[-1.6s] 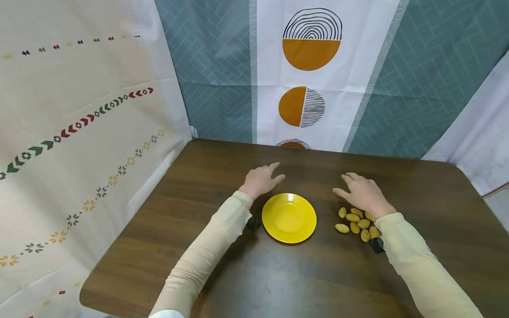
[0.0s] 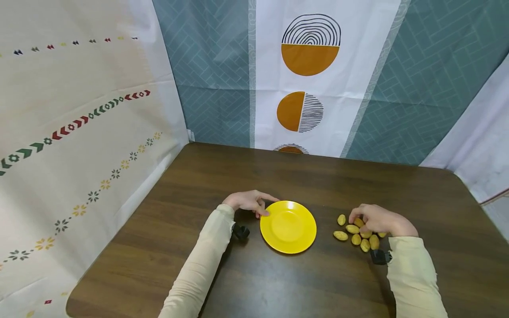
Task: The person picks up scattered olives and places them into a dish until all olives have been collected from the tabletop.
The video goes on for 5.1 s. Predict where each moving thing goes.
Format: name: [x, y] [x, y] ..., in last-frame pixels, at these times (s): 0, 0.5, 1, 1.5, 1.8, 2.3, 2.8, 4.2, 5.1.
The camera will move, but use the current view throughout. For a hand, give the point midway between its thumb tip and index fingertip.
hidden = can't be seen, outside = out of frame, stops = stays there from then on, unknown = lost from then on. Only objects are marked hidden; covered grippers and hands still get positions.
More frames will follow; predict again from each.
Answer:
yellow-green olive: [359, 222] [358, 207] [357, 197] [341, 196] [328, 196] [308, 197] [297, 208] [296, 224] [296, 224]
right hand: [354, 229] [353, 211] [352, 201] [337, 200] [323, 200] [303, 202] [293, 211] [303, 218] [331, 213]

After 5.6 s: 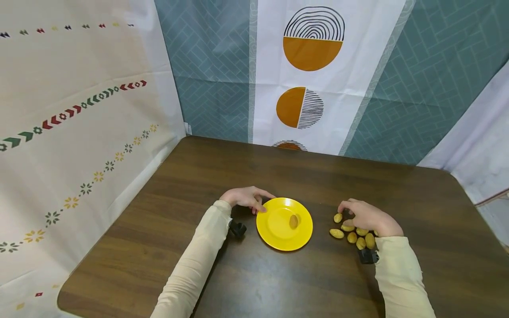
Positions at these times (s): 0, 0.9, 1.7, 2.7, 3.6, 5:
yellow-green olive: [338, 217] [339, 216] [338, 206] [322, 200] [305, 202] [290, 209]
right hand: [339, 222] [334, 219] [333, 209] [319, 204] [302, 206] [285, 212]

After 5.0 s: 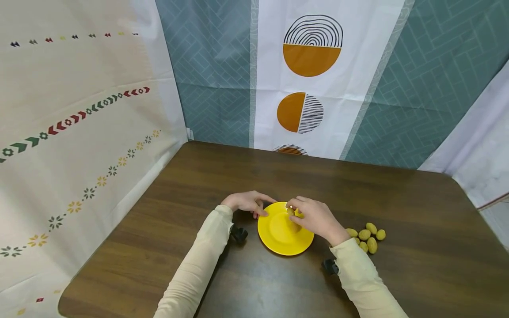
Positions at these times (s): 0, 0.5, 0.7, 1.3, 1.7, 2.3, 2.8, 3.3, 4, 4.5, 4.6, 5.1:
yellow-green olive: [291, 212] [288, 215] [287, 218] [280, 220] stops
right hand: [286, 216] [283, 219] [284, 222] [285, 222] [289, 221] [303, 219] [318, 218] [332, 221] [339, 224] [342, 231] [343, 232] [342, 226]

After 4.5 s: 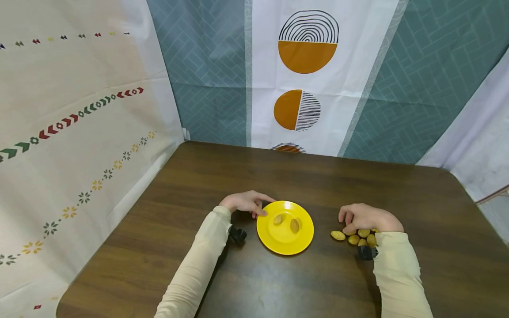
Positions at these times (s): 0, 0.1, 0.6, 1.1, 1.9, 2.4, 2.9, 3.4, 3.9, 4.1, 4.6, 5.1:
yellow-green olive: [350, 231] [350, 231] [351, 225] [349, 219] [346, 203] [344, 194] [340, 196] [336, 195] [324, 198] [320, 199] [311, 199] [306, 199]
right hand: [340, 229] [342, 230] [340, 224] [338, 216] [338, 203] [338, 197] [336, 199] [332, 197] [320, 201] [317, 201] [307, 201] [302, 203]

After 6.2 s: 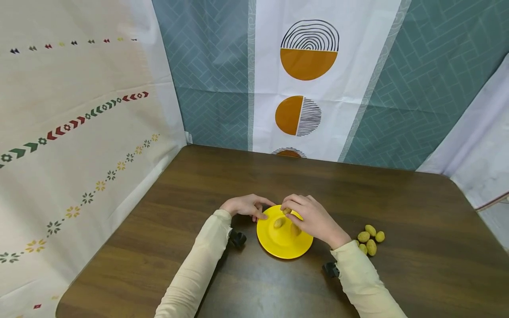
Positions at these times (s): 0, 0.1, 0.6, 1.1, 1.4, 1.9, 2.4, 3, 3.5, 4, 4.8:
yellow-green olive: [286, 211] [286, 212] [285, 215] [283, 223] [282, 229] stops
right hand: [282, 216] [281, 217] [281, 219] [279, 228] [279, 230] [282, 230] [291, 226] [311, 215] [327, 212] [344, 213] [361, 223]

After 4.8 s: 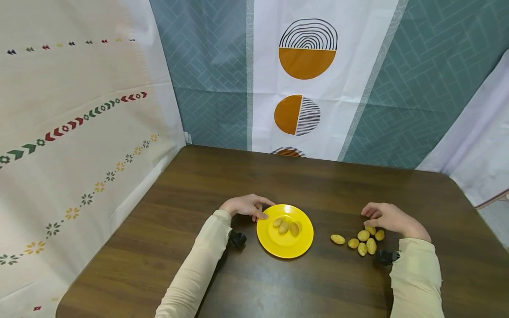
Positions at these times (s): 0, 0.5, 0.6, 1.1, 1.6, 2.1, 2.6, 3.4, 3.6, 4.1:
yellow-green olive: [371, 230] [370, 230] [370, 229] [369, 221] [372, 206] [367, 203] [366, 201] [357, 198] [353, 198] [343, 199]
right hand: [361, 221] [365, 228] [365, 229] [364, 221] [368, 207] [363, 203] [361, 201] [352, 200] [349, 200] [338, 202]

